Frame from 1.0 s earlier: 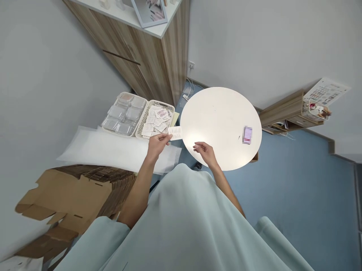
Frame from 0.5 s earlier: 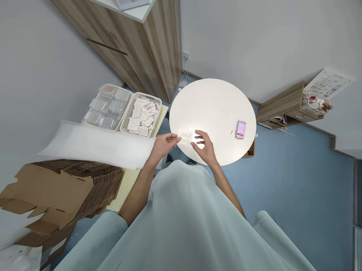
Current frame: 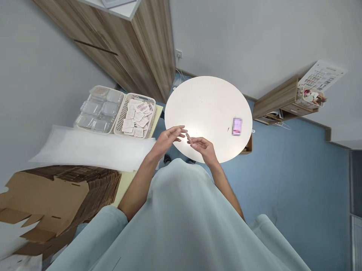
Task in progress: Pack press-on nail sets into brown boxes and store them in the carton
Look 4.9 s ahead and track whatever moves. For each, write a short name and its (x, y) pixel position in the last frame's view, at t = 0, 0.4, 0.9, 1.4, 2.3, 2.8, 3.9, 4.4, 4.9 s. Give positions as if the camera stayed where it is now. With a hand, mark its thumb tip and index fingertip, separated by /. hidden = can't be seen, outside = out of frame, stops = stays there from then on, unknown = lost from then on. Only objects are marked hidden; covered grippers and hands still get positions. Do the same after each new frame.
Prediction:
white card of pink press-on nails: (189, 139) (184, 137) (177, 137) (172, 141) (178, 138) (176, 141) (180, 138) (184, 141) (184, 141)
left hand: (184, 129)/(187, 130) (183, 131)/(180, 135) (175, 130)/(173, 133) (162, 131)/(178, 130) (173, 134)/(172, 132) (169, 137)/(178, 131) (175, 137)/(173, 134) (180, 141)/(180, 137) (178, 144)/(178, 140)
right hand: (190, 145)/(191, 142) (189, 141)/(187, 142) (178, 140)/(183, 144) (175, 143)/(178, 149) (179, 139)/(185, 144) (177, 144)/(179, 148) (182, 141)/(187, 144) (186, 143)/(189, 144) (186, 145)/(188, 142)

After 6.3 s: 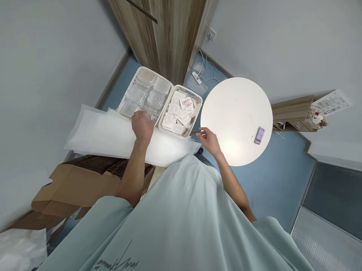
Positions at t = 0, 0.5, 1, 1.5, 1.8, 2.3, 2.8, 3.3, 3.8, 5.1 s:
white card of pink press-on nails: hidden hidden hidden hidden hidden hidden hidden hidden (240, 153) (213, 140)
clear hinged plastic case: (149, 115) (149, 116) (151, 117) (219, 145) (238, 153) (250, 158) (250, 159) (246, 158) (238, 146) (215, 151)
left hand: (153, 120)/(148, 110) (155, 121)/(152, 113) (161, 124)/(152, 110) (222, 151)/(215, 132) (241, 160)/(233, 140) (254, 166)/(245, 146) (253, 167)/(245, 147) (248, 165)/(240, 144) (241, 151)/(233, 137) (212, 145)/(206, 143)
right hand: (197, 134)/(197, 131) (199, 136)/(199, 133) (204, 139)/(203, 136) (222, 152)/(218, 137) (240, 160)/(234, 142) (251, 164)/(244, 147) (250, 165)/(245, 149) (247, 164)/(242, 147) (248, 159)/(243, 141) (213, 143)/(215, 138)

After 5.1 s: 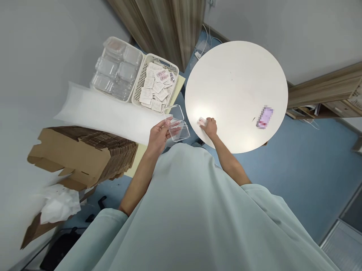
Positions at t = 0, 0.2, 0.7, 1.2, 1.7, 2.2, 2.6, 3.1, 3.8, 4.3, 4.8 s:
white card of pink press-on nails: (202, 122) (202, 122) (211, 120) (219, 122) (206, 133) (203, 134) (202, 134) (199, 141) (198, 133) (201, 131) (205, 128)
clear hinged plastic case: (178, 126) (177, 127) (188, 123) (203, 124) (207, 125) (205, 125) (204, 126) (201, 132) (198, 132) (201, 130) (204, 127)
left hand: (170, 117)/(173, 118) (170, 119)/(172, 119) (184, 122)/(185, 117) (200, 121)/(203, 119) (203, 122)/(207, 120) (202, 122)/(205, 119) (200, 123)/(204, 120) (196, 130)/(202, 127) (194, 118)/(199, 123) (199, 122)/(203, 120) (198, 131)/(197, 117)
right hand: (202, 126)/(205, 121) (203, 126)/(205, 122) (214, 123)/(217, 122) (224, 126)/(229, 124) (209, 132)/(212, 130) (209, 133)/(208, 129) (207, 132)/(206, 129) (213, 114)/(211, 119) (203, 139)/(206, 134) (205, 139)/(210, 136) (207, 136)/(209, 137)

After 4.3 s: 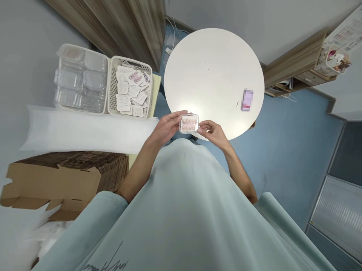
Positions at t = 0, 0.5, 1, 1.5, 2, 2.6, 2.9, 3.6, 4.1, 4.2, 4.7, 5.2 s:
long white foam wrapping sheet: (92, 132) (92, 132) (92, 132) (92, 132) (92, 132) (92, 132) (92, 132) (92, 132) (86, 129) (86, 128) (76, 132) (100, 134)
left hand: (184, 116)/(188, 113) (186, 125)/(182, 112) (187, 126)/(182, 114) (184, 122)/(181, 116) (182, 126)/(182, 120) (177, 123)/(177, 118) (149, 132)/(149, 127) (135, 140)/(139, 135) (139, 140)/(142, 137) (137, 140)/(143, 138) (133, 140)/(135, 140) (150, 131)/(151, 126)
right hand: (194, 131)/(199, 128) (196, 128)/(199, 128) (194, 128)/(197, 128) (190, 122)/(192, 122) (188, 125)/(189, 124) (189, 122)/(189, 122) (177, 124)/(176, 123) (143, 135)/(142, 134) (142, 134)/(142, 133) (142, 134)/(142, 133) (134, 125)/(144, 124) (152, 113)/(164, 117)

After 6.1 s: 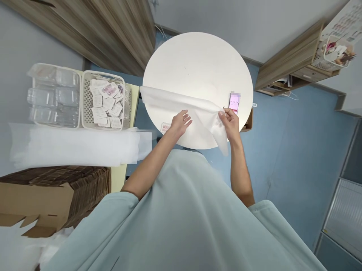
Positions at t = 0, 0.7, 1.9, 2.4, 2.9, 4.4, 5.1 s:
white card of pink press-on nails: (165, 128) (165, 128) hidden (168, 129) (181, 128) (185, 130) hidden
clear hinged plastic case: (165, 128) (165, 128) hidden (168, 129) (181, 128) (185, 130) hidden
long white foam wrapping sheet: (187, 114) (193, 109) (190, 96) (189, 94) (189, 92) (189, 90) (187, 89)
left hand: (187, 111)/(186, 111) (185, 112)/(181, 106) (174, 123)/(173, 116) (164, 134)/(170, 126) (179, 134)/(182, 124) (182, 136)/(184, 125) (179, 129)/(179, 129)
right hand: (220, 111)/(219, 114) (204, 119)/(207, 121) (200, 131)/(202, 129) (200, 129)/(202, 128) (202, 134)/(202, 134) (200, 133)/(201, 135) (180, 135)/(180, 136)

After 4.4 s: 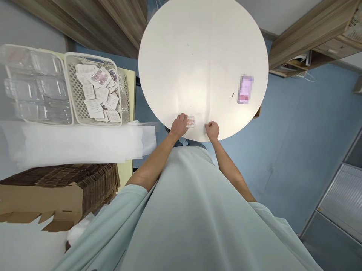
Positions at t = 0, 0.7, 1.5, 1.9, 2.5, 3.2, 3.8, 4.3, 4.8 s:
long white foam wrapping sheet: (193, 74) (190, 72) (192, 71) (192, 71) (191, 72) (190, 75) (180, 73) stops
left hand: (187, 128)/(189, 116) (184, 120)/(184, 120) (181, 120)/(182, 122) (180, 121)/(182, 123) (180, 119)/(181, 115) (186, 134)/(191, 123) (187, 126)/(189, 121) (182, 121)/(182, 122) (181, 117)/(181, 118)
right hand: (206, 124)/(207, 126) (185, 127)/(185, 128) (192, 124)/(195, 123) (191, 122)/(192, 124) (191, 122)/(193, 124) (192, 123)/(194, 125) (194, 125)/(191, 120) (190, 117)/(191, 115) (191, 115)/(190, 113)

